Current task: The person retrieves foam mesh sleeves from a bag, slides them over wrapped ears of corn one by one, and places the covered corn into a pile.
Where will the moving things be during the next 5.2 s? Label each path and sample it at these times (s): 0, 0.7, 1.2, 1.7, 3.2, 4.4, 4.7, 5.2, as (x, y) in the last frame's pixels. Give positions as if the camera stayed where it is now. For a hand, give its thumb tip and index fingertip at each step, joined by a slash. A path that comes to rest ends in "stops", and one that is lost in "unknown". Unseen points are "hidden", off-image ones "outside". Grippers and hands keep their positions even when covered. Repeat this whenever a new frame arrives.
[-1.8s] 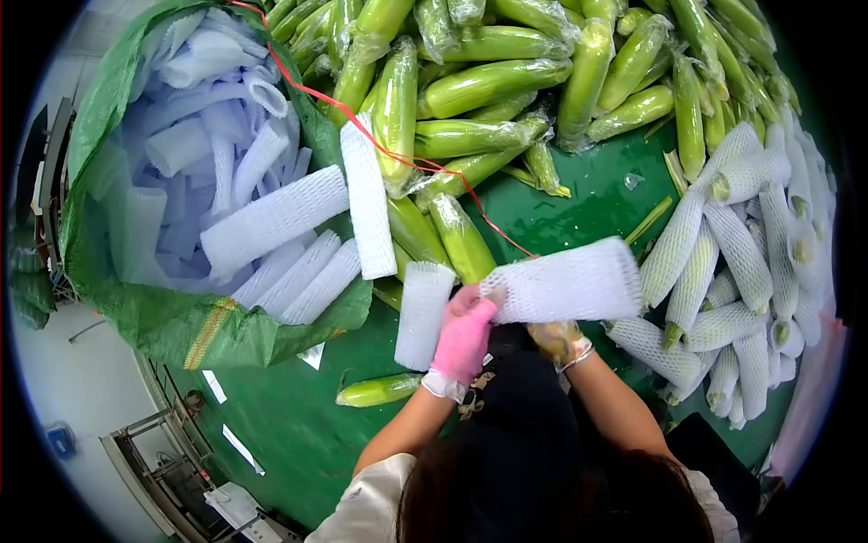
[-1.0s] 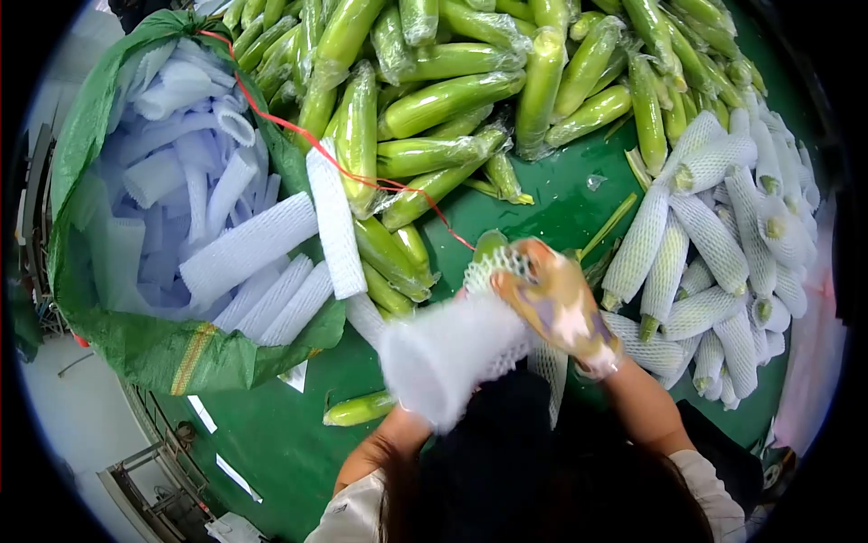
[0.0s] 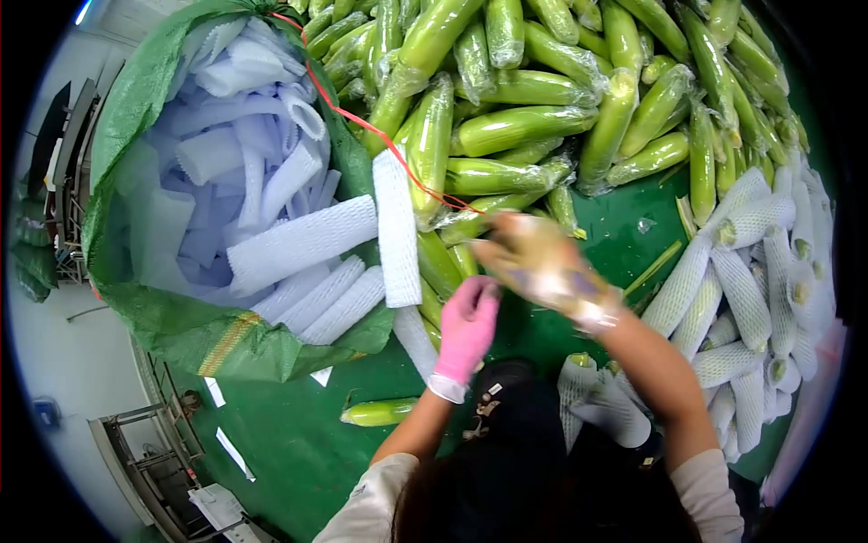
white foam mesh sleeve: (396, 228) (488, 341) (426, 370) (433, 279) (567, 294) hidden hidden hidden
white foam mesh sleeve: (415, 341) (415, 341) (415, 341) (415, 341) (415, 341) (469, 348) (448, 327) (454, 428)
plastic-wrapped ear of corn: (439, 266) (439, 266) (439, 266) hidden (567, 309) hidden hidden hidden
plastic-wrapped ear of corn: hidden hidden hidden hidden (431, 332) (431, 332) (431, 332) (455, 349)
left hand: (503, 294)/(503, 288) (475, 299)/(482, 294) (438, 278)/(448, 279) (421, 271)/(420, 261) (545, 246)/(541, 254) (421, 337)/(427, 315) (420, 352)/(427, 349) (452, 360)/(493, 356)
right hand: (483, 253)/(503, 223) (498, 281)/(499, 258) (445, 302)/(450, 300) (469, 256)/(464, 258) (578, 256)/(573, 244) (453, 332)/(450, 322) (481, 331)/(477, 330) (476, 368)/(497, 357)

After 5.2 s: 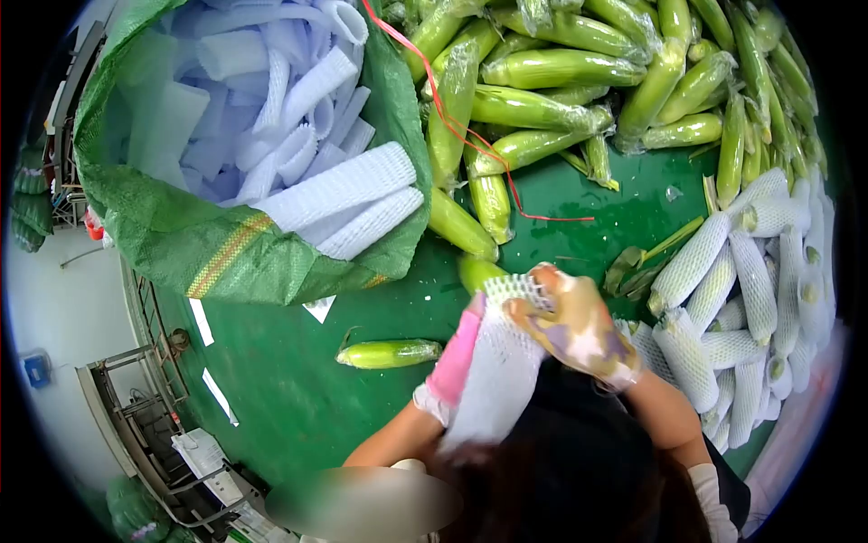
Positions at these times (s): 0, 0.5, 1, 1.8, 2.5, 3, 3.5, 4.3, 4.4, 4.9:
white foam mesh sleeve: (496, 364) (446, 287) (530, 289) hidden hidden hidden hidden hidden hidden hidden
white foam mesh sleeve: (335, 186) (335, 186) (335, 186) (333, 190) (583, 248) (598, 274) (637, 351) (520, 287) (511, 298) (659, 223)
plastic-wrapped ear of corn: (484, 282) (449, 284) (533, 291) hidden hidden hidden hidden hidden hidden hidden
plastic-wrapped ear of corn: (389, 354) (389, 354) (389, 354) (381, 350) hidden hidden (642, 261) (607, 281) (610, 274) (665, 220)
plastic-wrapped ear of corn: hidden hidden hidden hidden hidden hidden (618, 207) (701, 202) stops
left hand: (481, 293)/(524, 294) (425, 272)/(433, 258) (482, 253)/(491, 262) (403, 358)/(386, 326) (548, 254)/(545, 233) (324, 273)/(328, 261) (566, 247)/(578, 239) (568, 273)/(556, 274) (571, 284)/(566, 285) (663, 186)/(655, 201)
right hand: (512, 302)/(533, 293) (465, 244)/(480, 248) (523, 252)/(519, 255) (311, 215)/(266, 183) (634, 190)/(624, 181) (658, 224)/(641, 219) (637, 271)/(621, 268) (582, 311)/(558, 304) (589, 313)/(570, 303) (673, 194)/(670, 201)

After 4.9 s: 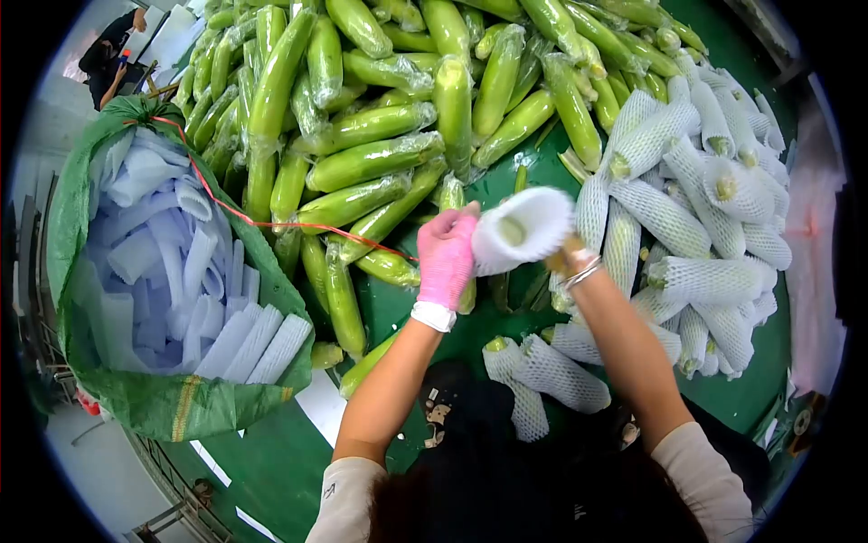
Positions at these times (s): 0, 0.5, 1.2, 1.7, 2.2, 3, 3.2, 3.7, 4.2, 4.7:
white foam mesh sleeve: (521, 231) (549, 277) hidden hidden hidden hidden hidden hidden hidden hidden
white foam mesh sleeve: (279, 350) (279, 350) (332, 306) (543, 297) (506, 324) (520, 229) (506, 215) (503, 228) (515, 192) (495, 174)
plastic-wrapped ear of corn: (513, 231) (546, 285) hidden hidden hidden hidden hidden hidden hidden hidden
plastic-wrapped ear of corn: (456, 231) (456, 231) (456, 231) (456, 231) (520, 233) (502, 200) (503, 205) (502, 227) (512, 197) (495, 188)
left hand: (475, 212)/(479, 228) (501, 236)/(492, 236) (320, 319)/(315, 305) (501, 229)/(507, 222) (496, 269)/(515, 279) (463, 201)/(466, 201) (461, 184)/(464, 199) (462, 216)/(469, 233) (457, 186)/(452, 199) (511, 267)/(497, 241)
right hand: (504, 205)/(508, 212) (521, 233)/(506, 228) (341, 327)/(334, 274) (521, 239)/(525, 230) (520, 278)/(538, 283) (517, 190)/(518, 190) (508, 177)/(512, 184) (509, 217)/(506, 202) (499, 233)/(499, 211) (508, 212)/(497, 184)

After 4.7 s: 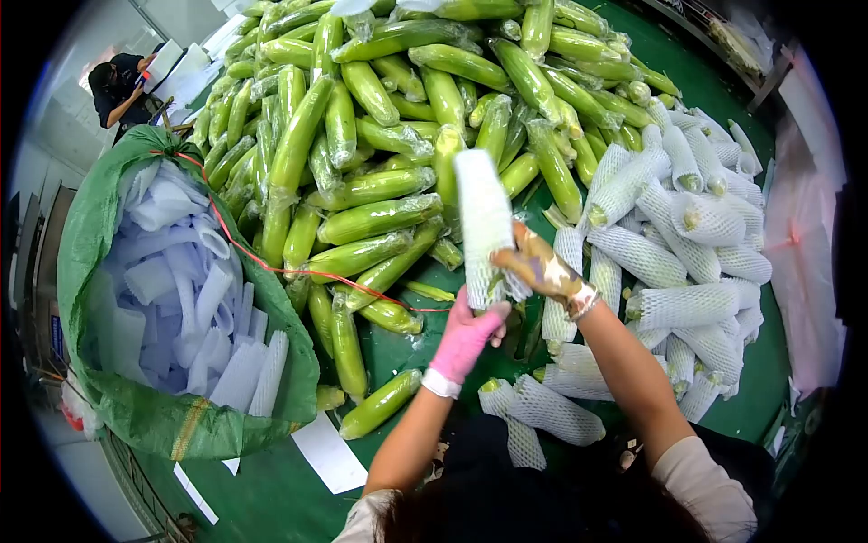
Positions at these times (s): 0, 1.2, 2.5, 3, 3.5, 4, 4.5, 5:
white foam mesh sleeve: (486, 228) (563, 265) (605, 286) stops
white foam mesh sleeve: (269, 373) (269, 373) (384, 430) (343, 454) (435, 326) (385, 381) (408, 379) (615, 309)
plastic-wrapped ear of corn: (486, 238) (564, 265) (608, 286) stops
plastic-wrapped ear of corn: (380, 403) (380, 403) (380, 403) (387, 389) (410, 316) (381, 352) (410, 384) (622, 309)
left hand: (501, 307)/(489, 286) (528, 345)/(520, 327) (372, 417)/(369, 401) (351, 421)/(351, 416) (377, 315)/(392, 313) (352, 336)/(361, 341) (377, 342)/(382, 354) (388, 354)/(381, 343)
right hand: (497, 259)/(488, 237) (564, 282)/(564, 263) (379, 412)/(372, 415) (357, 433)/(361, 420) (404, 290)/(406, 293) (380, 323)/(394, 330) (416, 341)/(418, 331) (657, 317)/(642, 278)

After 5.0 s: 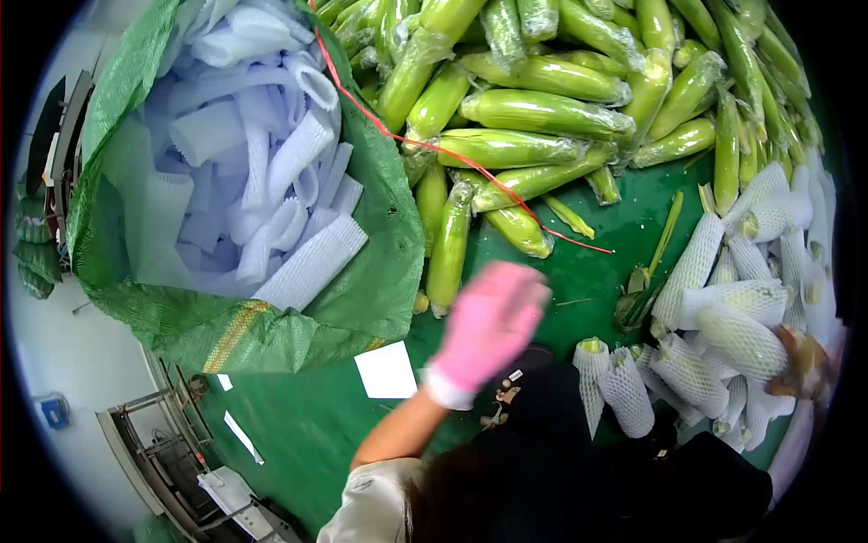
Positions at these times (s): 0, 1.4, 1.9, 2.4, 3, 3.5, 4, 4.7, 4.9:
white foam mesh sleeve: (311, 263) (549, 279) (544, 332) (577, 299) (646, 334) (715, 371) stops
white foam mesh sleeve: hidden (325, 269) (325, 269) (325, 269) (333, 265) (554, 317) (580, 275) (608, 322) (491, 266)
plastic-wrapped ear of corn: (517, 227) (512, 220) (539, 281) (584, 315) (649, 342) (715, 371) stops
plastic-wrapped ear of corn: (547, 114) (547, 114) (547, 114) (547, 114) (547, 114) (547, 114) (511, 164) (574, 259) (487, 249)
left hand: (540, 299)/(534, 281) (512, 226)/(520, 233) (497, 285)/(511, 277) (538, 253)/(540, 257) (340, 270)/(329, 253) (533, 233)/(541, 210) (547, 209)/(507, 200) (526, 237)/(555, 240) (462, 224)/(473, 230)
right hand: (765, 372)/(771, 325) (530, 238)/(532, 221) (537, 257)/(546, 259) (575, 252)/(579, 258) (626, 353)/(623, 311) (585, 212)/(576, 210) (554, 200)/(553, 206) (584, 215)/(570, 224) (493, 205)/(505, 208)

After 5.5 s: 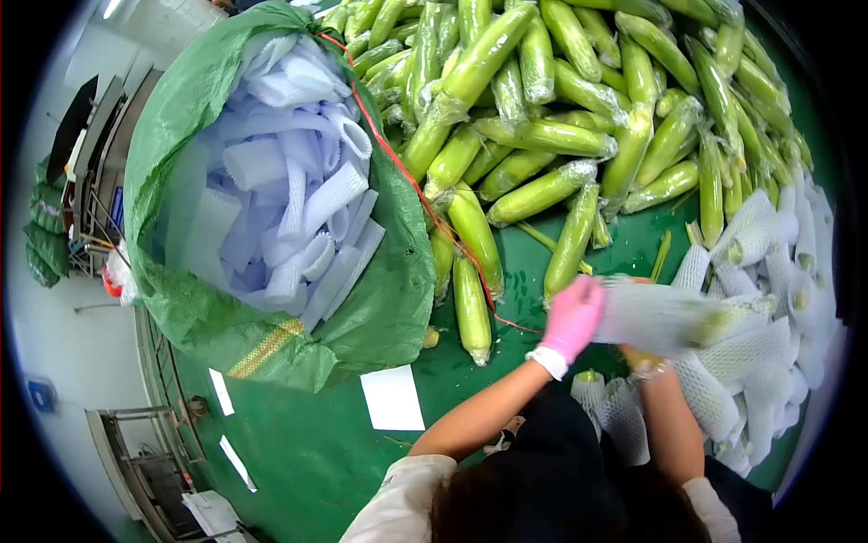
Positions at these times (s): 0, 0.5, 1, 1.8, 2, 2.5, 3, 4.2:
white foam mesh sleeve: (658, 315) (691, 240) stops
white foam mesh sleeve: hidden (431, 171) (609, 252) (658, 312) (661, 294) (603, 320) (592, 187) (692, 365)
plastic-wrapped ear of corn: (674, 319) (697, 245) stops
plastic-wrapped ear of corn: (571, 242) (571, 242) (571, 242) (571, 242) (571, 242) (593, 240) (585, 192) (692, 365)
left hand: (599, 286)/(593, 287) (392, 209)/(385, 186) (551, 261)/(568, 254) (592, 274)/(587, 269) (586, 257)/(593, 250) (557, 299)/(567, 301) (572, 180)/(575, 185) (428, 298)/(415, 266)
right hand: (629, 299)/(619, 288) (541, 281)/(557, 240) (582, 269)/(574, 268) (581, 276)/(578, 272) (608, 282)/(602, 267) (585, 312)/(590, 303) (598, 167)/(605, 178) (464, 309)/(438, 257)

